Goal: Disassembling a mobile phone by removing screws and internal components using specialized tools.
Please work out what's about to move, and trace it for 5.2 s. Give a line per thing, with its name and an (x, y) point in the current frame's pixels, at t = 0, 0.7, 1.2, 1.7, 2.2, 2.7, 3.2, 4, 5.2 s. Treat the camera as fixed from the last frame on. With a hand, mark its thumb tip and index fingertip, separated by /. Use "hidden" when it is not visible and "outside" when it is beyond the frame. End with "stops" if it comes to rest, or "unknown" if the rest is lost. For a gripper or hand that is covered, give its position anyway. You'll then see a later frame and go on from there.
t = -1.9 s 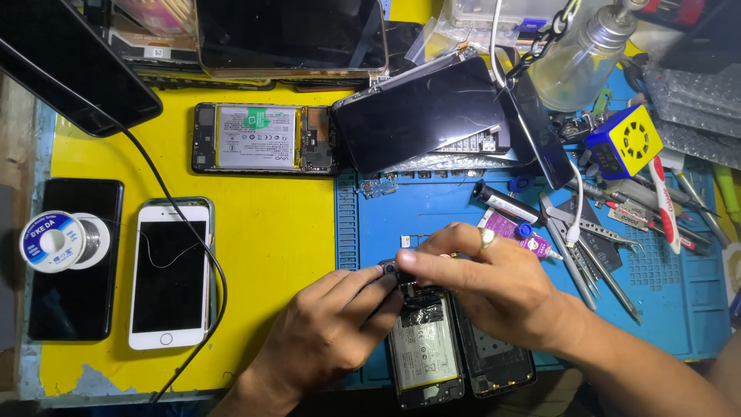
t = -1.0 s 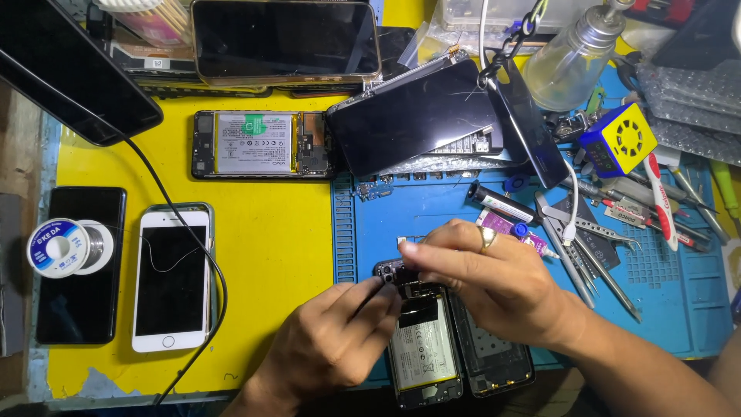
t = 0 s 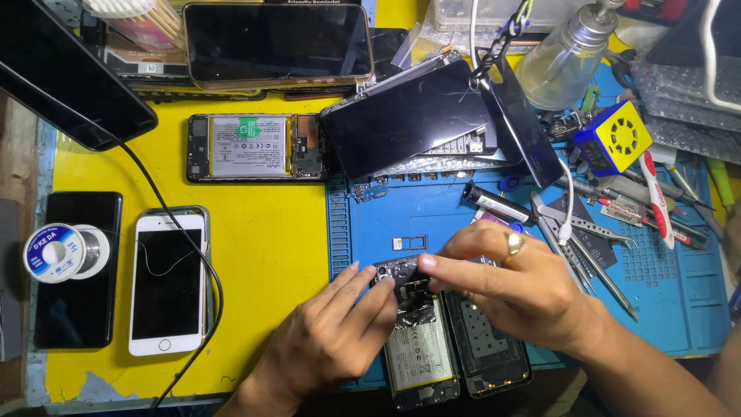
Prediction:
opened phone chassis with battery: (417, 336) (424, 339) (435, 343) (435, 343) (435, 343) (435, 343) (426, 334) (424, 334) (416, 331)
red screwdriver: (442, 256) (444, 253) (490, 243) (521, 242) (519, 269) (552, 234) (521, 212) (514, 215) (502, 215)
black motherboard cover plate: (411, 290) (415, 287) (439, 312) (500, 343) (488, 339) stops
left hand: (390, 305)/(389, 302) (395, 308)/(389, 301) (422, 311)/(410, 324) (491, 329)/(486, 332) (495, 306)/(483, 298) (399, 276)/(400, 269) (412, 302)/(412, 305) (416, 303)/(411, 307) (380, 314)/(376, 308)
right hand: (435, 275)/(424, 258) (468, 254)/(446, 223) (505, 247)/(497, 194) (531, 250)/(500, 206) (537, 270)/(511, 248) (560, 224)/(527, 175) (522, 223)/(490, 188) (512, 223)/(480, 194) (505, 231)/(468, 200)

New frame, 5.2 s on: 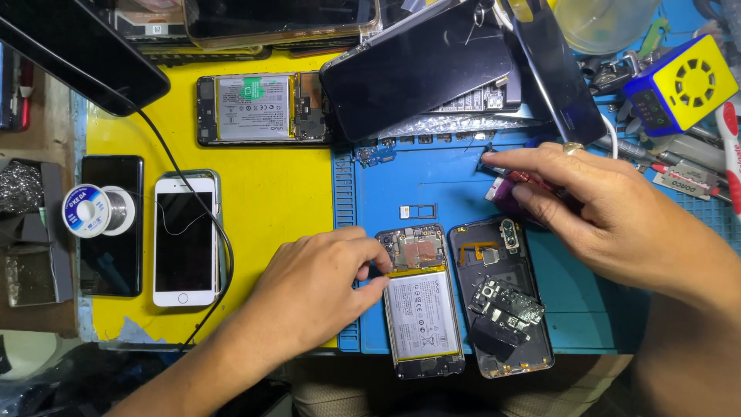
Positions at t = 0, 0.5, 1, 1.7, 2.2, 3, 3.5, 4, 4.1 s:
opened phone chassis with battery: (420, 301) (422, 301) (421, 301) (425, 303) (424, 304) (431, 294) (425, 310) (381, 284) (374, 248)
red screwdriver: (527, 180) (528, 182) (524, 182) (526, 185) (522, 182) (635, 144) (617, 211) stops
glossy dark phone back panel: (556, 72) (556, 72) (556, 72) (556, 72) (556, 72) (609, 54) (622, 33) stops
left hand: (385, 281)/(383, 275) (381, 274)/(389, 276) (381, 277)/(385, 280) (422, 259)/(418, 259) (421, 259)/(417, 264) (469, 303)/(410, 215) (441, 312)/(355, 218) (375, 279)/(366, 236) (360, 241)/(365, 204)
right hand: (526, 197)/(485, 162) (520, 199)/(485, 164) (517, 199)/(482, 164) (512, 201)/(483, 167) (506, 199)/(481, 166) (634, 164)/(628, 124) (558, 289)/(577, 294) (536, 284)/(555, 290) (537, 271)/(556, 284)

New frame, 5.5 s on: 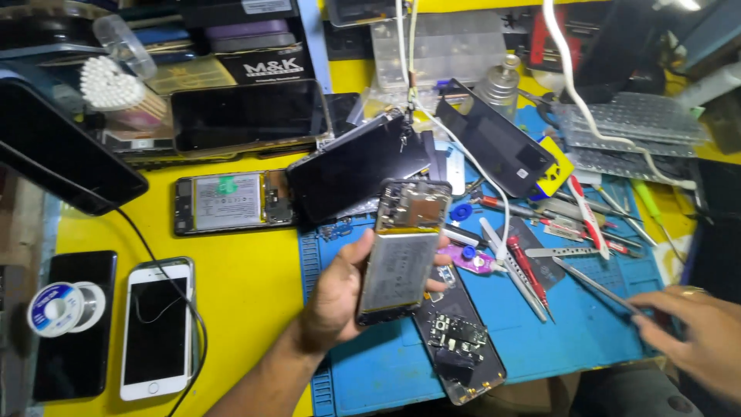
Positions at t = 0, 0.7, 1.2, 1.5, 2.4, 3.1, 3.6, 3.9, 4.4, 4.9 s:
opened phone chassis with battery: (402, 251) (417, 274) (418, 269) (421, 248) (419, 251) (417, 253) (414, 242) (413, 246) stops
long metal pry tool: (604, 292) (535, 204) (485, 254) (392, 219) (400, 213) (399, 216) (399, 224) (398, 224) (392, 221) (389, 220)
left hand: (364, 233)/(435, 231) (384, 249)/(451, 249) (381, 260)/(430, 257) (411, 272)/(438, 238) (397, 260)/(443, 241) (397, 270)/(436, 247) (398, 272)/(436, 233) (407, 283)/(439, 240) (417, 286)/(435, 239) (417, 282)/(435, 233)
right hand: (636, 321)/(626, 301) (482, 247)/(494, 228) (440, 293)/(455, 283) (444, 300)/(443, 291) (456, 301)/(451, 293) (454, 308)/(449, 295) (443, 311)/(449, 302) (448, 314)/(451, 303) (448, 313)/(442, 292) (454, 310)/(440, 293)

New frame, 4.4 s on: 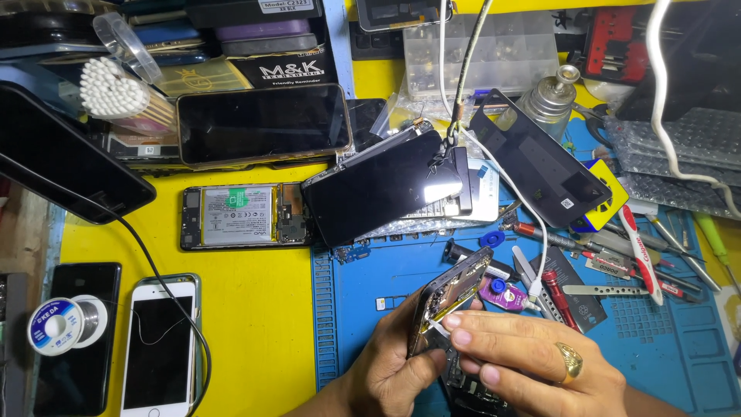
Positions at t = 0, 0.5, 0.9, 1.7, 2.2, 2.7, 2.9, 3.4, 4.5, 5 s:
right hand: (487, 391)/(481, 368) (495, 392)/(479, 368) (495, 391)/(478, 369) (491, 386)/(475, 368) (497, 390)/(475, 370) (493, 387)/(475, 369) (491, 389)/(475, 370) (496, 398)/(475, 372) (489, 396)/(476, 373) (499, 403)/(475, 374)

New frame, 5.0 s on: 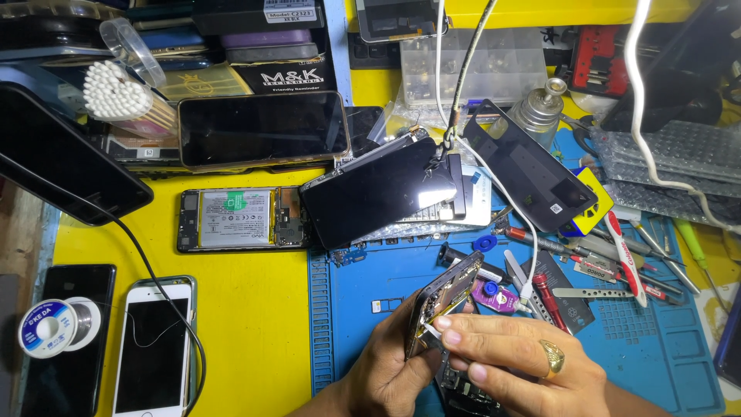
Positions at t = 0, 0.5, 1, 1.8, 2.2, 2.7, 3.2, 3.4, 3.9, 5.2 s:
opened phone chassis with battery: (438, 305) (437, 305) (437, 306) (438, 306) (439, 306) (439, 307) (438, 308) (438, 308) (438, 308) (429, 327)
long metal pry tool: (433, 331) (432, 332) (432, 331) (433, 331) (434, 332) (434, 332) (433, 333) (434, 333) (434, 336) (652, 342)
left hand: (448, 344)/(465, 298) (448, 346)/(464, 288) (448, 345)/(465, 289) (450, 347)/(465, 290) (450, 347)/(465, 289) (448, 348)/(462, 291) (444, 348)/(463, 294) (450, 351)/(463, 291) (446, 347)/(464, 299) (410, 355)/(458, 280)
right hand: (492, 395)/(469, 369) (494, 393)/(471, 369) (488, 389)/(469, 369) (489, 388)/(469, 369) (489, 387)/(470, 369) (487, 387)/(469, 369) (489, 391)/(469, 370) (488, 390)/(470, 371) (488, 392)/(470, 374) (569, 320)/(598, 318)

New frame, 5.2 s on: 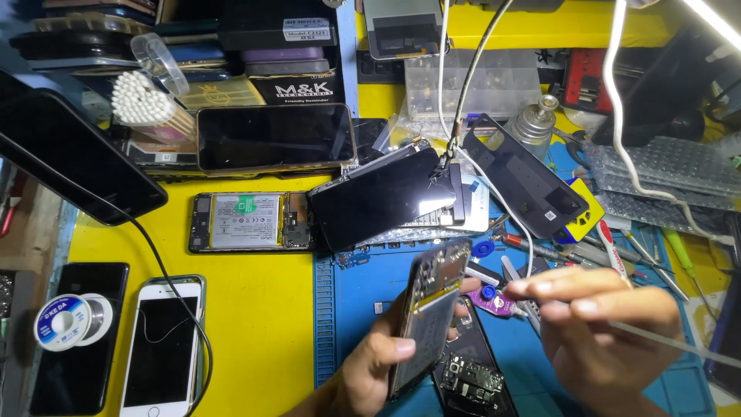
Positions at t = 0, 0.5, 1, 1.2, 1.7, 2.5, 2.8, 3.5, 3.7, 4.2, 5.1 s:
opened phone chassis with battery: (428, 319) (428, 301) (420, 332) (416, 345) (393, 323) (400, 318) (403, 316) (408, 312) (407, 312) (407, 314) (401, 311)
long metal pry tool: (631, 330) (595, 251) (549, 258) (591, 254) (574, 335) (559, 362) (562, 362) (561, 362) (559, 362) (561, 361) (549, 333)
left hand: (411, 343)/(456, 277) (453, 358)/(397, 250) (440, 333)/(395, 270) (455, 343)/(397, 314) (441, 309)/(372, 325) (414, 348)/(377, 350) (415, 355)/(382, 354) (418, 371)/(392, 350) (419, 372)/(393, 348) (427, 365)/(397, 346) (408, 334)/(398, 318)
right hand: (557, 312)/(583, 309) (543, 250)/(554, 242) (504, 274)/(495, 258) (523, 292)/(527, 270) (499, 366)/(515, 342) (464, 381)/(486, 363) (465, 385)/(488, 361) (462, 384)/(485, 361) (462, 384)/(484, 363) (463, 381)/(484, 360) (458, 367)/(480, 346)

